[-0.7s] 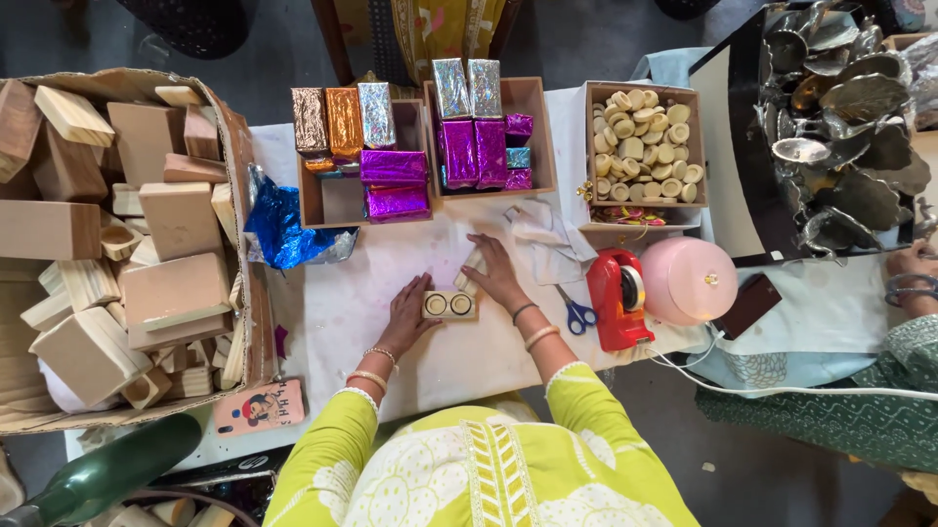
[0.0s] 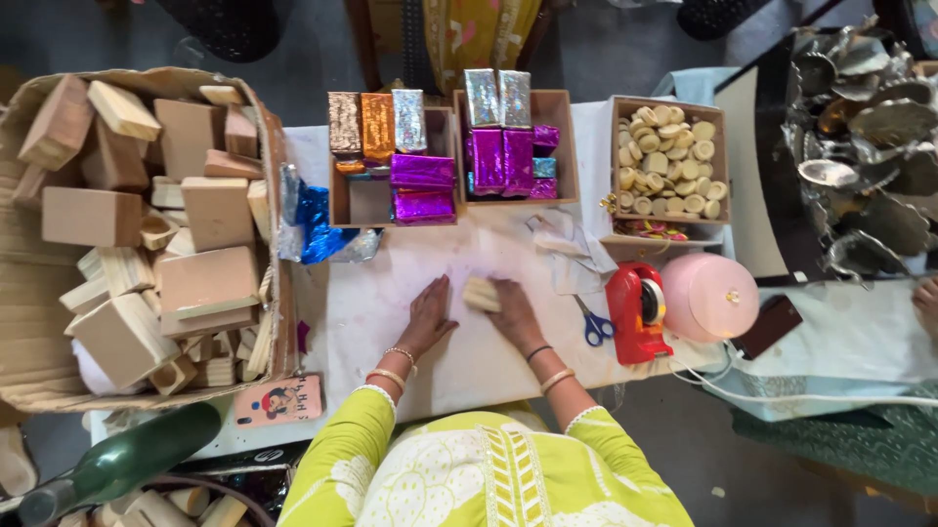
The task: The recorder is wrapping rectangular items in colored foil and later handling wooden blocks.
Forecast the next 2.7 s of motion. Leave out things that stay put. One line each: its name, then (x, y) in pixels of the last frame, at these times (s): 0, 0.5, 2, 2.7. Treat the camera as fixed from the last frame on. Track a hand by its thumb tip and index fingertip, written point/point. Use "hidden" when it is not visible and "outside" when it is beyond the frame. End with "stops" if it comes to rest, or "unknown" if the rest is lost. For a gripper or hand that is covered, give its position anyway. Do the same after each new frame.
left hand: (457, 324)/(444, 276) (449, 319)/(436, 272) (301, 441)/(296, 437) (358, 441)/(349, 423)
right hand: (483, 311)/(490, 278) (521, 339)/(532, 311) (526, 335)/(529, 313) (528, 328)/(531, 306)

